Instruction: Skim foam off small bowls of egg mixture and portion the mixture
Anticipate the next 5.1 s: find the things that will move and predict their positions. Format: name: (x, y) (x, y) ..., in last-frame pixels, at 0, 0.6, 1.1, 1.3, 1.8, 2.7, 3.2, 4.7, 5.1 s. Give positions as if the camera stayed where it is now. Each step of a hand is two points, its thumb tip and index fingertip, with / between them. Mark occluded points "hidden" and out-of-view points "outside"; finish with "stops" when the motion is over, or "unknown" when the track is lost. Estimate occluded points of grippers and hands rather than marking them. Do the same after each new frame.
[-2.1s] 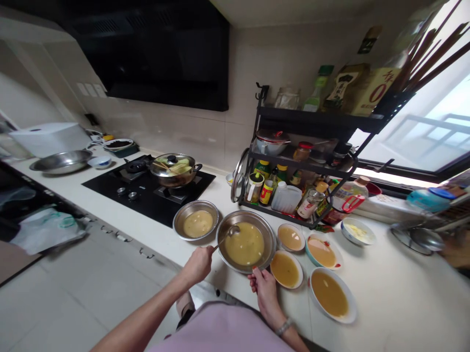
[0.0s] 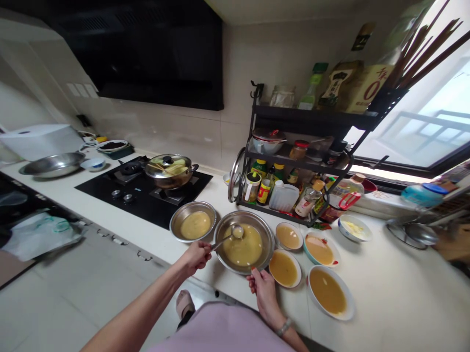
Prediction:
small metal ladle: (222, 241) (192, 229) (196, 224) (212, 236) (220, 246) (184, 229) (213, 238) (194, 224) (202, 230)
left hand: (216, 247)/(213, 250) (182, 243)/(183, 243) (182, 247)/(187, 239) (199, 254)/(207, 247) (212, 253)/(210, 255) (171, 249)/(177, 246) (199, 256)/(208, 250) (179, 249)/(185, 240) unknown

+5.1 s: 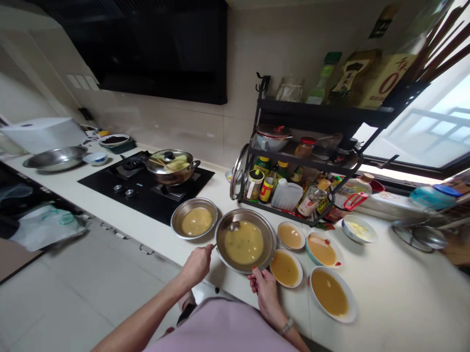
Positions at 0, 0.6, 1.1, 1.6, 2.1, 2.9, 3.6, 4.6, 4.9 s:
small metal ladle: (203, 228) (218, 239) (186, 226) (208, 231) (222, 248) (193, 229) (214, 233) (201, 234) (184, 225)

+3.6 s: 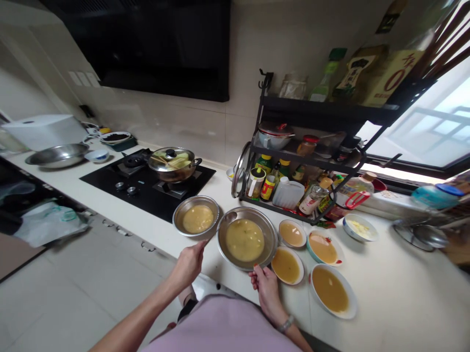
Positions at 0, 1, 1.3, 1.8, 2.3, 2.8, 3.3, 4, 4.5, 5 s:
small metal ladle: (216, 231) (204, 231) (187, 222) (213, 227) (228, 244) (215, 233) (182, 221) (217, 223) (214, 227) (203, 222)
left hand: (200, 250)/(208, 244) (192, 244)/(193, 243) (175, 240)/(180, 239) (200, 245)/(206, 241) (218, 251)/(218, 257) (206, 243)/(204, 246) (169, 240)/(174, 238) (201, 236)/(207, 237) (205, 234)/(202, 239) (194, 230)/(189, 233)
right hand: (255, 263)/(255, 273) (254, 264)/(256, 274) (254, 264)/(256, 274) (254, 264)/(255, 273) (254, 263)/(255, 272) (255, 263)/(255, 273) (255, 263)/(255, 272) (250, 256)/(250, 267) (246, 256)/(248, 267) (246, 257)/(247, 268)

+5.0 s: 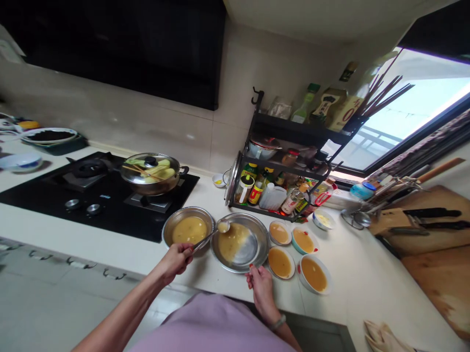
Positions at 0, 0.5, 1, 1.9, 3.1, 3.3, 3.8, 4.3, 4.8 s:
small metal ladle: (207, 238) (178, 235) (206, 241) (200, 245) (213, 243) (211, 244) (209, 241) (185, 234) (209, 238)
left hand: (200, 248)/(193, 252) (165, 256)/(170, 253) (188, 260)/(197, 254) (191, 255)/(184, 258) (198, 258)/(206, 260) (200, 255)/(200, 262) (201, 252)/(193, 253) (171, 252)/(175, 250) (195, 259)/(203, 253)

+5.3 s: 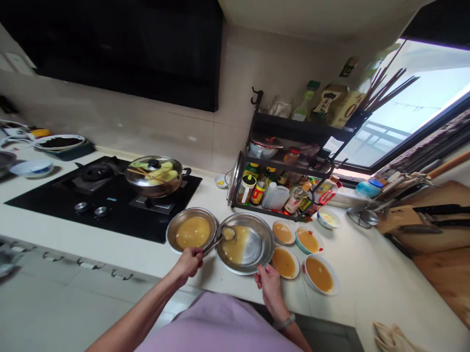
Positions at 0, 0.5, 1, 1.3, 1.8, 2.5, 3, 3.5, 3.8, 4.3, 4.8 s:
small metal ladle: (214, 243) (208, 242) (182, 235) (184, 230) (217, 241) (212, 241) (184, 233) (192, 230) (213, 240) (216, 246) (215, 239)
left hand: (208, 252)/(204, 256) (201, 254)/(195, 256) (169, 254)/(174, 252) (169, 253)/(175, 246) (202, 259)/(210, 259) (205, 251)/(197, 255) (174, 249)/(177, 249) (179, 252)/(185, 245) (201, 257)/(207, 259) (211, 255)/(205, 260) (208, 248)/(201, 252)

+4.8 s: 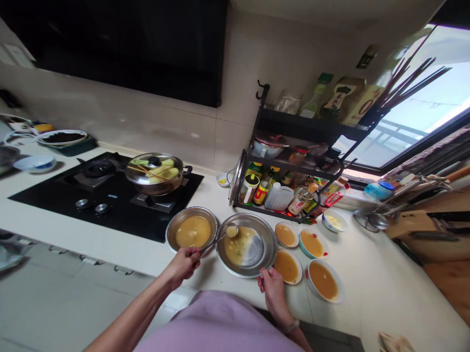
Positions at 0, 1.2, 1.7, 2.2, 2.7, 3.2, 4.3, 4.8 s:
small metal ladle: (215, 242) (212, 239) (216, 246) (210, 245) (192, 240) (186, 232) (219, 248) (218, 244)
left hand: (208, 251)/(200, 255) (196, 257)/(204, 252) (204, 256)/(204, 263) (202, 254)/(192, 256) (182, 253)/(180, 255) (169, 254)/(175, 246) (206, 257)/(206, 264) (211, 252)/(201, 257)

